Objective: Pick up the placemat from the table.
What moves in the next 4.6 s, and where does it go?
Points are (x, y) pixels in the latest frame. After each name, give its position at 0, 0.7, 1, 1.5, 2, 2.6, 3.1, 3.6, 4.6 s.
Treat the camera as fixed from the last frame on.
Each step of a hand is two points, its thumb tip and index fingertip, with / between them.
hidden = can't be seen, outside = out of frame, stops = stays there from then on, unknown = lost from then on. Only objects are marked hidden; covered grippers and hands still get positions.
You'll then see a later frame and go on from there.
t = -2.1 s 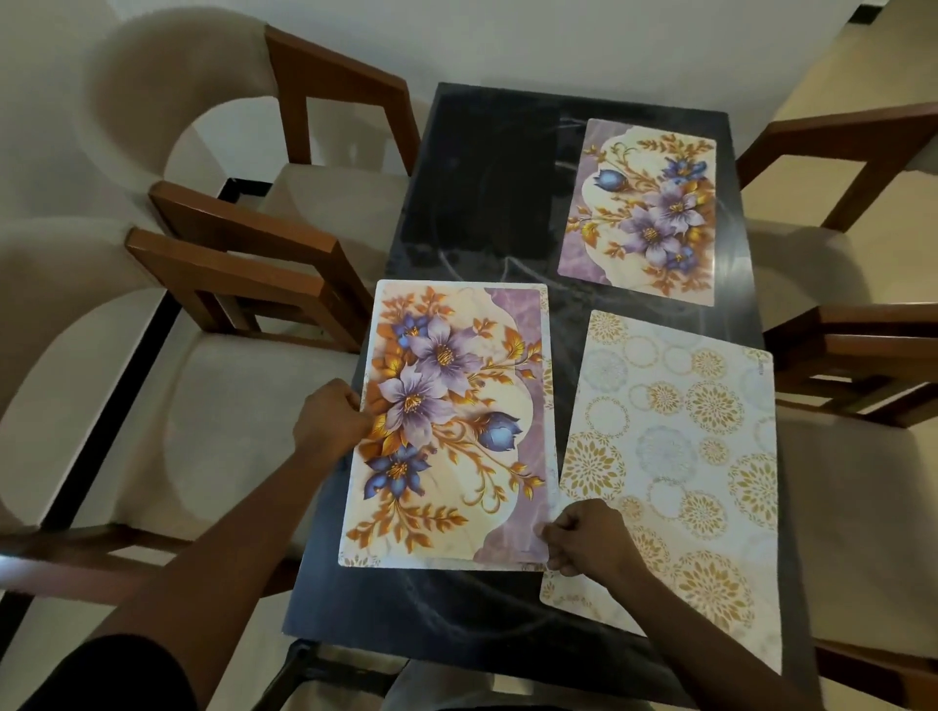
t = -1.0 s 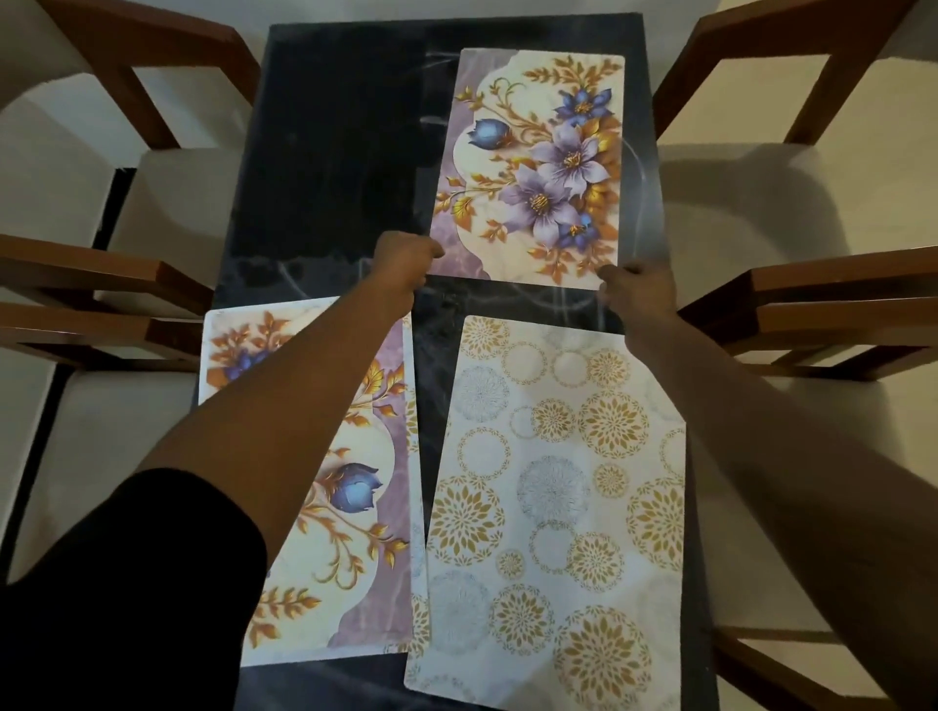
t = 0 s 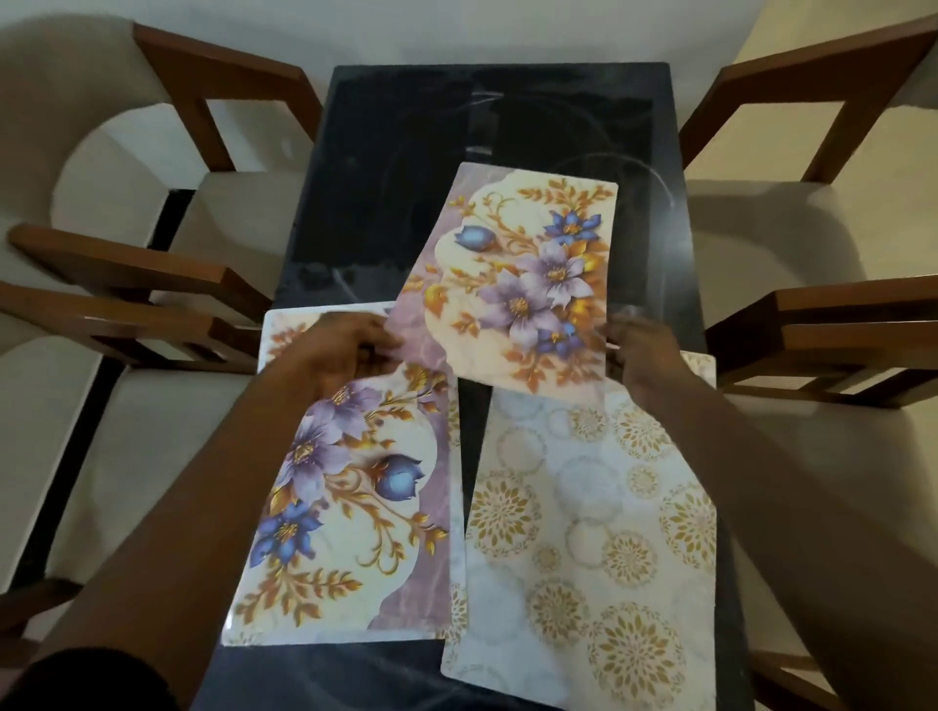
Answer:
purple floral placemat: (513, 281) (322, 491) (325, 492) (333, 485) (337, 486) (391, 495) (579, 537) (588, 534) (590, 513)
left hand: (397, 346)/(400, 338) (232, 575)/(223, 582) (240, 591)/(224, 597) (238, 505)/(223, 526) (236, 499)/(239, 508) (280, 480)/(282, 472) (455, 508)/(464, 492) (482, 505)/(490, 509) (227, 710)/(231, 685)
right hand: (599, 334)/(592, 327) (446, 531)/(443, 509) (444, 533)/(450, 517) (423, 499)/(465, 473) (427, 492)/(432, 488) (477, 543)/(474, 498) (673, 595)/(669, 557) (692, 593)/(687, 564) (332, 702)/(315, 678)

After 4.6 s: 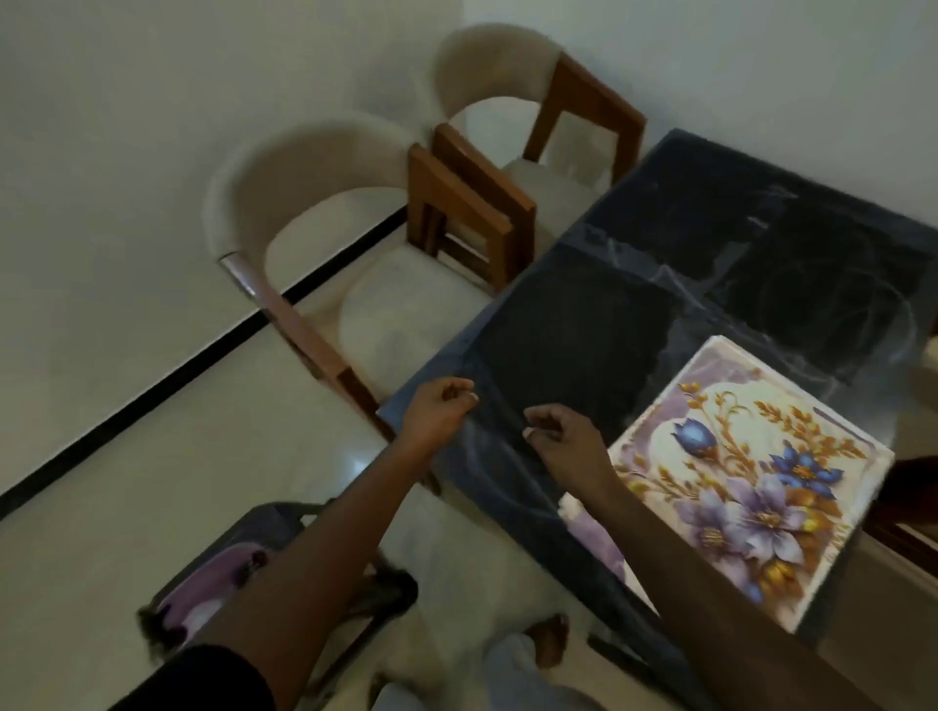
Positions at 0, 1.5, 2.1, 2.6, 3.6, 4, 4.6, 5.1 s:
purple floral placemat: (740, 472) (740, 472) (740, 472) (740, 472) (740, 472) (722, 499) (734, 510) (751, 503)
pink plastic basket: (210, 594) (197, 619) (324, 453) (537, 352) (574, 350) stops
white spray bottle: (202, 616) (168, 634) (295, 444) (509, 339) (547, 331) stops
checkered cloth: hidden (255, 593) (378, 463) (563, 381) (595, 369) stops
left hand: (471, 399)/(472, 393) (132, 660)/(147, 649) (250, 423)/(266, 429) (477, 299)/(486, 308) (638, 383)/(650, 373) (654, 467)/(619, 442) (648, 489)/(625, 473) (669, 478)/(626, 456)
right hand: (527, 437)/(523, 419) (265, 578)/(259, 576) (398, 465)/(394, 460) (607, 378)/(596, 381) (731, 451)/(732, 451) (815, 574)/(817, 577) (818, 596)/(823, 599) (836, 610)/(842, 580)

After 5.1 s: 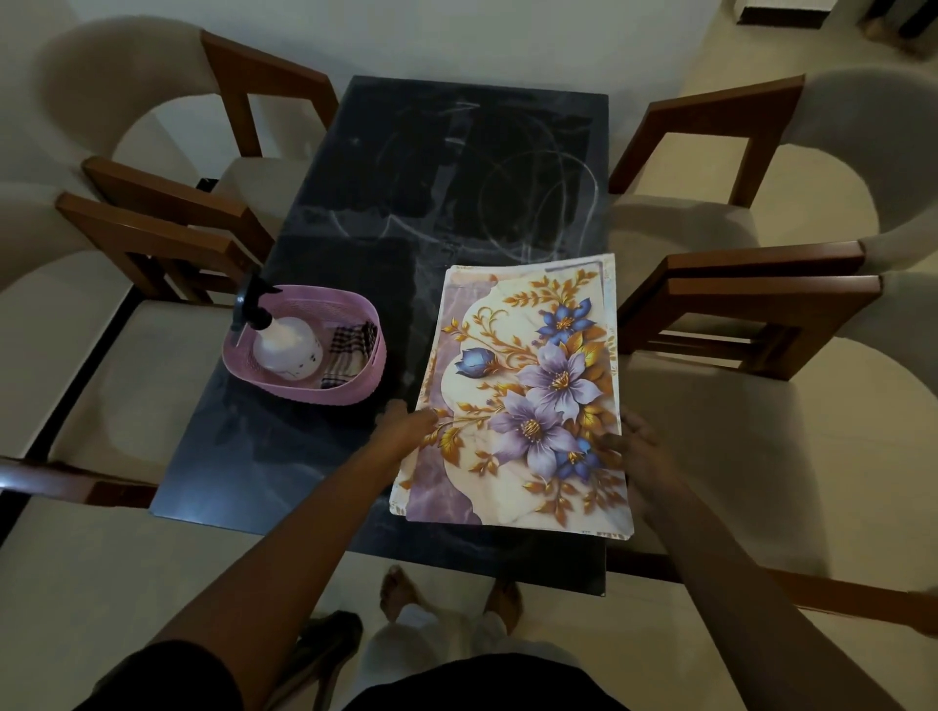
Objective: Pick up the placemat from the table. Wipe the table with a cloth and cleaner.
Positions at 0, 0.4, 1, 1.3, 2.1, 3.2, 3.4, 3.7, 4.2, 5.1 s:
purple floral placemat: (520, 393) (489, 378) (137, 493) outside outside outside outside outside hidden hidden
white spray bottle: (281, 340) (281, 340) (281, 340) (281, 340) (281, 340) (281, 340) (281, 340) (281, 340) (281, 340) (265, 307)
checkered cloth: (349, 355) (349, 355) (349, 355) (349, 355) (349, 355) (349, 355) (349, 355) (349, 355) (349, 355) (336, 381)
left hand: (444, 413)/(416, 410) (389, 389)/(391, 373) outside outside outside outside (86, 699)/(87, 670) (168, 504)/(157, 484) (258, 340)/(216, 282) (270, 261)/(276, 248)
right hand: (593, 444)/(589, 418) (574, 435)/(565, 408) (264, 527)/(256, 482) (133, 680)/(100, 646) outside outside (166, 671)/(158, 660) (310, 504)/(300, 496) (327, 352)/(326, 341) (322, 358)/(329, 327)

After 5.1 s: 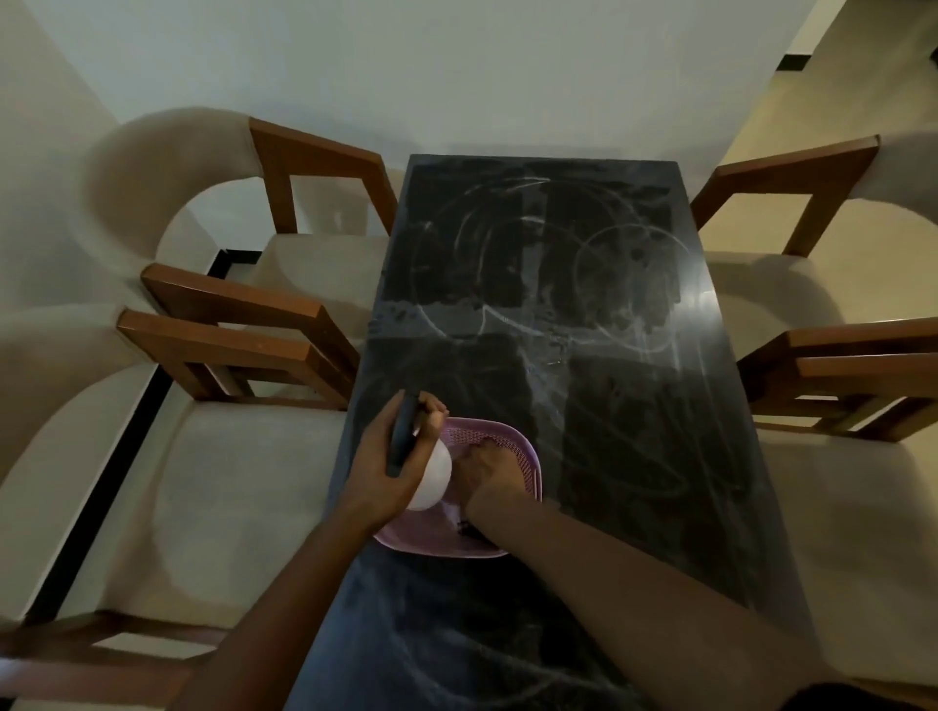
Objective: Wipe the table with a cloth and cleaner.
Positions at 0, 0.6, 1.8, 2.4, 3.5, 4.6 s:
white spray bottle: (419, 463) (461, 385) (561, 269) (564, 262) (548, 258) (472, 255)
checkered cloth: (472, 520) (552, 420) (700, 231) (599, 205) (642, 214) (594, 164)
left hand: (441, 421)/(435, 398) (496, 300)/(497, 309) (602, 218)/(595, 231) (599, 213)/(602, 217) (574, 206)/(577, 210) (502, 203)/(505, 208)
right hand: (456, 496)/(452, 454) (547, 401)/(535, 407) (694, 223)/(704, 217) (594, 239)/(579, 223) (633, 239)/(627, 215) (575, 178)/(580, 158)

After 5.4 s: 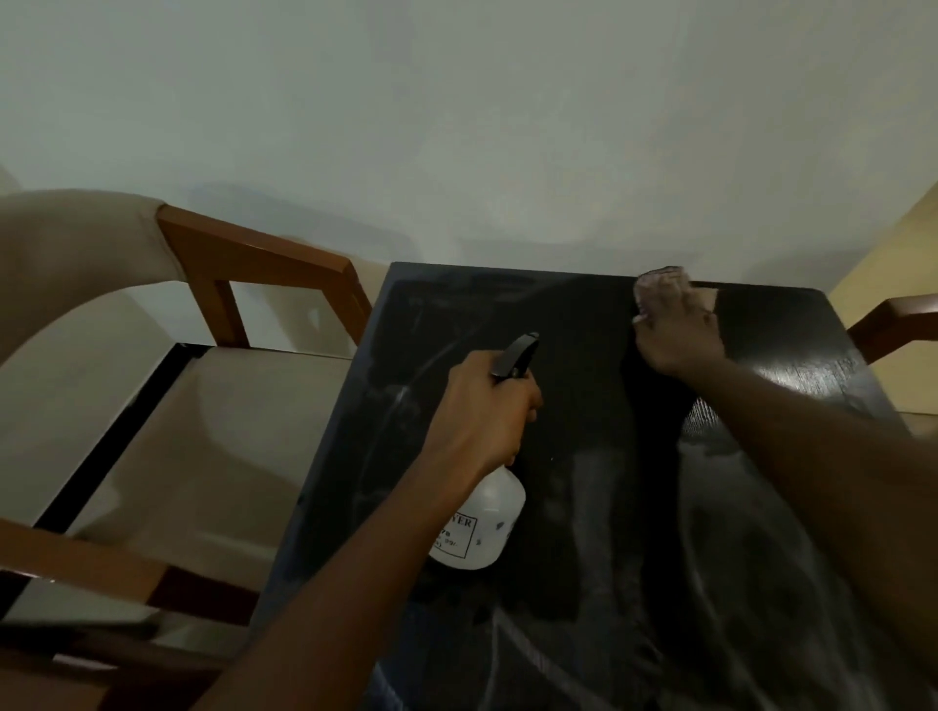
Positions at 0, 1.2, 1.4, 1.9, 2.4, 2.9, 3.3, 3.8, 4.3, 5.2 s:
white spray bottle: (481, 491) (359, 471) (358, 470) (365, 469) (568, 664) outside outside outside outside outside
checkered cloth: (671, 295) (427, 259) (385, 268) (408, 335) (852, 455) (918, 556) (899, 436) outside (917, 539) (522, 690)
left hand: (526, 392)/(533, 401) (400, 365)/(403, 371) (394, 364)/(384, 355) (400, 369)/(400, 377) (627, 510)/(639, 525) outside outside (935, 676)/(928, 688) outside outside
right hand: (638, 319)/(643, 285) (414, 287)/(404, 259) (374, 299)/(361, 280) (401, 396)/(391, 383) (836, 498)/(833, 438) (913, 635)/(878, 549) (892, 487)/(875, 424) outside (883, 595)/(867, 519) outside

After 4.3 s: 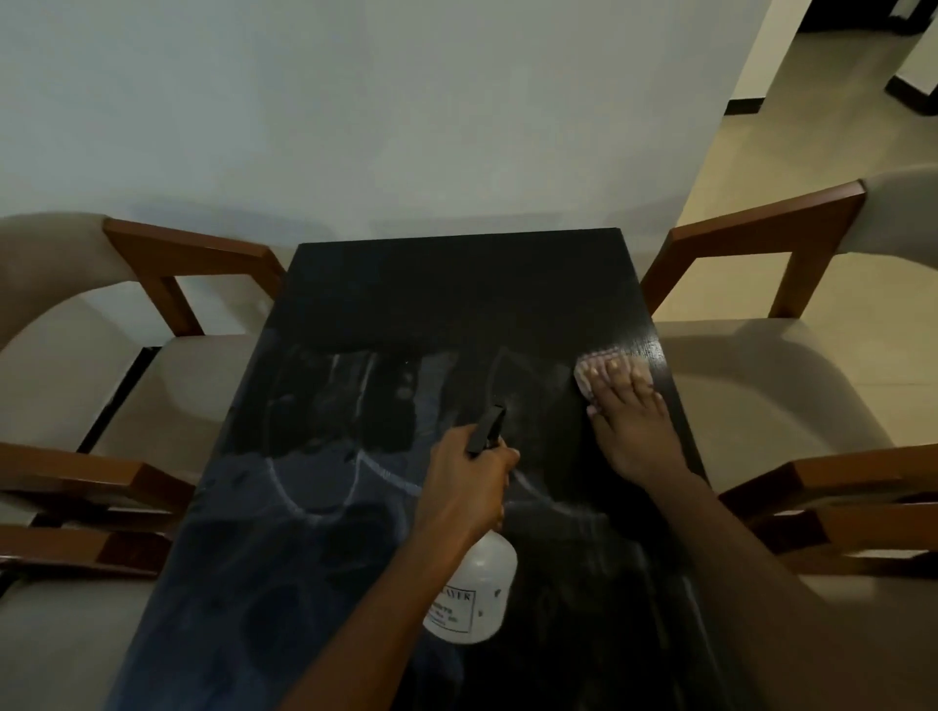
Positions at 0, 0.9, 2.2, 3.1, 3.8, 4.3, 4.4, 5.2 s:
white spray bottle: (471, 564) (228, 609) (78, 639) (99, 599) (86, 637) outside outside outside
checkered cloth: (611, 372) (357, 478) (254, 419) (171, 467) (265, 521) (615, 559) (611, 607) outside
left hand: (508, 451)/(510, 462) (305, 465)/(308, 480) (166, 505)/(173, 512) (163, 485)/(170, 490) (176, 489)/(179, 495) outside outside outside
right hand: (591, 408)/(591, 368) (342, 552)/(320, 509) (258, 460)/(240, 422) (203, 510)/(186, 501) (273, 586)/(242, 543) (607, 627)/(598, 553) (614, 682)/(594, 601) outside

